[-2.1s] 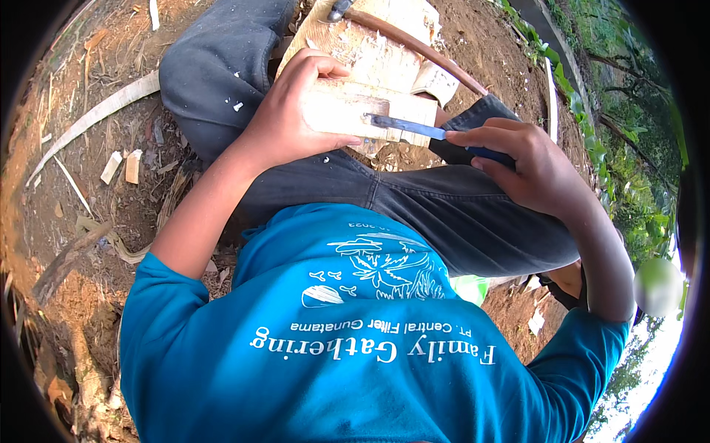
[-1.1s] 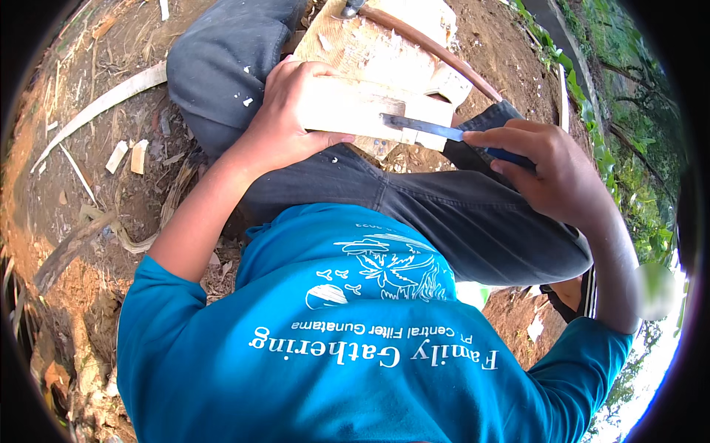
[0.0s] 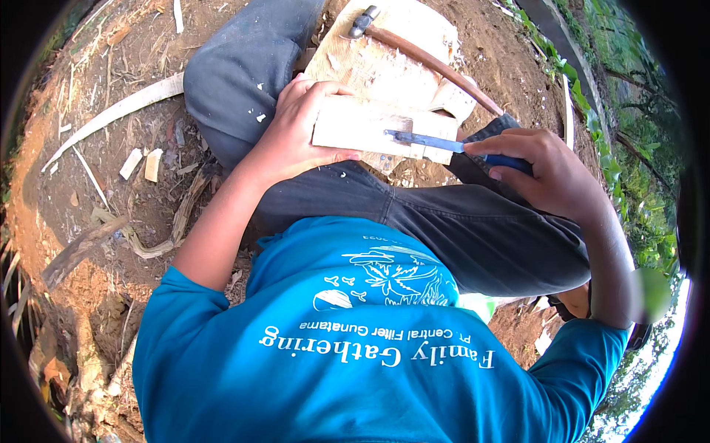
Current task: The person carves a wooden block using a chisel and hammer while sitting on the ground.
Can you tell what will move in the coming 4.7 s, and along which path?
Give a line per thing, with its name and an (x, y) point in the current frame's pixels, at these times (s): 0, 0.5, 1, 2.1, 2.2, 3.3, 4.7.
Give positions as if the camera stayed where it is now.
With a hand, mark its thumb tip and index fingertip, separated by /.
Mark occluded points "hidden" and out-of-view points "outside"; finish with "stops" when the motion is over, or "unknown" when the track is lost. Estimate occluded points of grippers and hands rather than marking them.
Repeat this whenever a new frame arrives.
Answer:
pale wooden block with carved recess: (383, 130) (390, 131) (385, 133) (386, 129) (386, 130) (365, 104) (344, 71)
blue-handled chisel: (458, 147) (454, 145) (470, 161) (462, 140) (462, 142) (519, 120) (545, 127)
left hand: (353, 157)/(344, 93) (364, 159)/(348, 102) (351, 152)/(344, 96) (351, 156)/(345, 99) (352, 156)/(345, 99) (356, 147)/(336, 55) outside
right hand: (501, 171)/(476, 149) (493, 179)/(470, 152) (509, 192)/(481, 163) (499, 163)/(469, 134) (495, 164)/(466, 136) (635, 171)/(596, 89) unknown

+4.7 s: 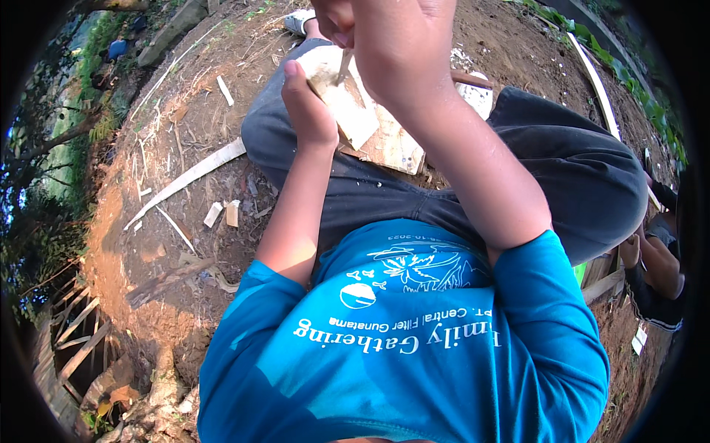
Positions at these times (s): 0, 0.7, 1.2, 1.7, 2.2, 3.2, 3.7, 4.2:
pale wooden block with carved recess: (342, 100) (339, 99) (332, 98) (330, 92) (347, 108) (320, 101) (363, 122) (347, 111)
blue-handled chisel: (346, 58) (367, 63) (380, 59) (369, 43) (359, 39) (354, 111) (354, 82) (377, 93)
left hand: (287, 60)/(308, 39) (284, 66)/(313, 47) (270, 66)/(305, 45) (269, 55)/(305, 35) (274, 67)/(332, 41) (245, 66)/(294, 39) (280, 75)/(351, 44) (270, 60)/(319, 38)

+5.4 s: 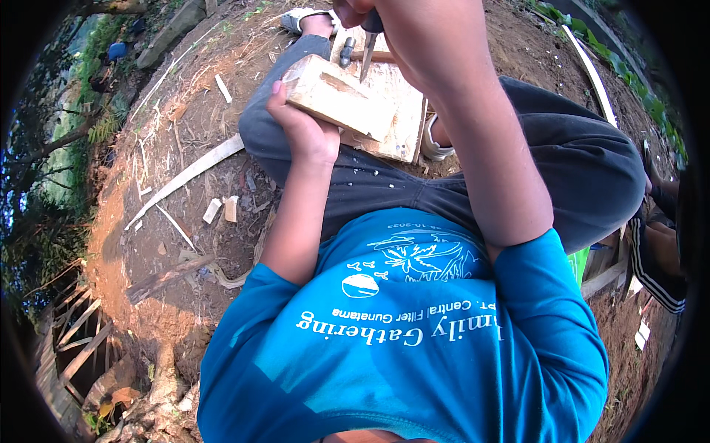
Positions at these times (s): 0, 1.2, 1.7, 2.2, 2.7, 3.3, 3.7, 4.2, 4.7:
pale wooden block with carved recess: (338, 97) (381, 109) (383, 108) (384, 109) (375, 105) (382, 107) (380, 116) (384, 121) (386, 116)
blue-handled chisel: (372, 33) (427, 105) (412, 107) (399, 113) (371, 99) (387, 109) (406, 115) (386, 126) (401, 113)
left hand: (270, 82)/(310, 58) (365, 125)/(330, 81) (367, 126)/(335, 86) (365, 128)/(336, 86) (367, 125)/(335, 84) (365, 125)/(335, 85) (362, 132)/(330, 92) (360, 137)/(333, 96) (367, 134)/(338, 92)
right hand: outside (483, 117)/(443, 91) (454, 107)/(408, 102) (464, 120)/(405, 111) (425, 117)/(381, 103) (440, 118)/(394, 108) (460, 120)/(411, 111) (450, 134)/(395, 125) (460, 114)/(407, 110)

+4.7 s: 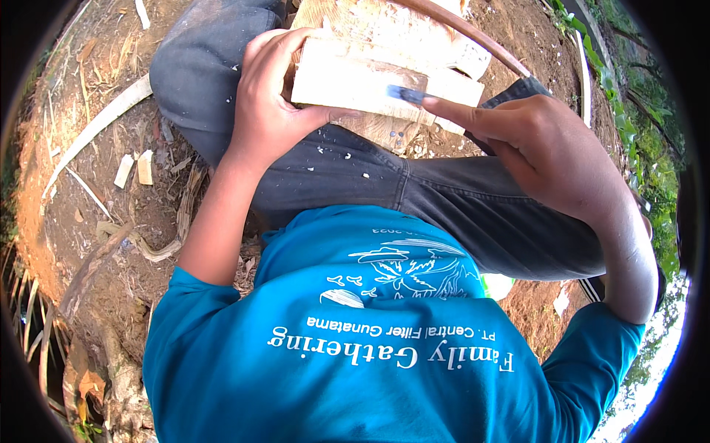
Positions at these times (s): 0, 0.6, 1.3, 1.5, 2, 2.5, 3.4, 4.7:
pale wooden block with carved recess: (383, 84) (368, 74) (375, 75) (376, 70) (381, 72) (387, 74) (374, 69) (374, 63)
blue-handled chisel: (417, 97) (359, 77) (399, 86) (363, 72) (391, 82) (407, 87) (376, 59) (369, 55)
left hand: (344, 101)/(316, 33) (351, 100)/(322, 23) (350, 98)/(314, 27) (353, 99)/(324, 26) (351, 94)/(326, 21) (354, 95)/(325, 24) (345, 91)/(321, 27) (349, 87)/(322, 25)
right hand: (500, 132)/(432, 100) (451, 117)/(381, 86) (488, 124)/(415, 88) (454, 116)/(387, 82) (480, 117)/(411, 89) (487, 120)/(423, 90) (466, 92)/(397, 69) (429, 108)/(386, 65)

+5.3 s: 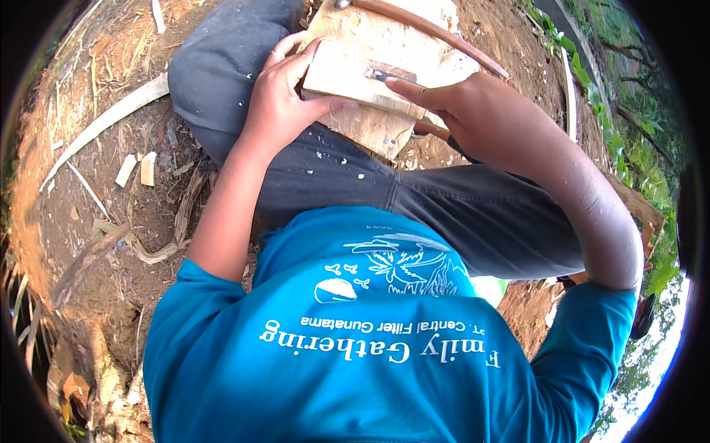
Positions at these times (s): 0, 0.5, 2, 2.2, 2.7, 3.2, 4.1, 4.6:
pale wooden block with carved recess: (369, 80) (367, 77) (379, 94) (383, 89) (381, 90) (371, 89) (372, 92) (339, 91)
blue-handled chisel: (383, 76) (379, 74) (480, 114) (493, 92) (472, 95) (443, 93) (448, 100) (455, 145)
left hand: (345, 101)/(329, 48) (344, 101)/(324, 45) (357, 120)/(327, 53) (358, 115)/(328, 46) (355, 113)/(328, 55) (359, 122)/(328, 62) (358, 123)/(326, 64) (353, 128)/(312, 52)
right hand: (443, 111)/(395, 87) (432, 117)/(393, 83) (562, 127)/(549, 99) (571, 118)/(559, 93) (550, 103)/(541, 95) (519, 104)/(514, 98) (531, 111)/(526, 104) (503, 183)/(496, 142)

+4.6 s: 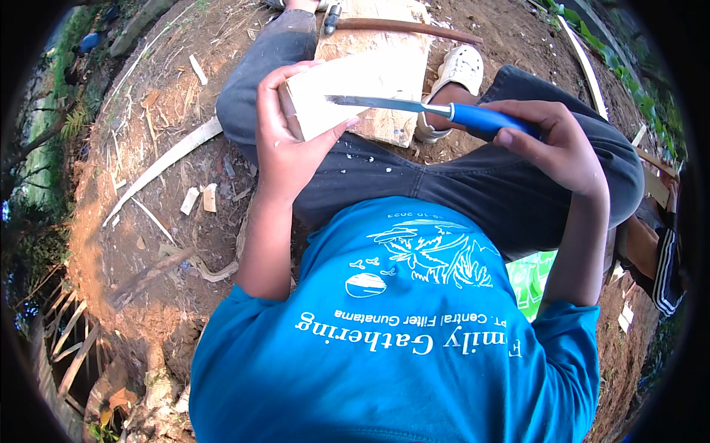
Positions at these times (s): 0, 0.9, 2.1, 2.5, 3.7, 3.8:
pale wooden block with carved recess: (335, 92) (289, 108) (325, 184) (328, 190) (335, 186) (333, 184)
blue-handled chisel: (444, 111) (392, 103) (379, 182) (383, 189) (389, 193) (390, 187)
left hand: (357, 119)/(306, 68) (264, 105)/(257, 58) (308, 145)/(322, 106) (302, 160)/(322, 112) (291, 163)/(339, 111) (293, 157)/(336, 111)
right hand: (497, 130)/(482, 99) (427, 113)/(410, 95) (430, 176)/(422, 166) (433, 181)/(425, 177) (413, 188)/(406, 185) (416, 185)/(410, 181)

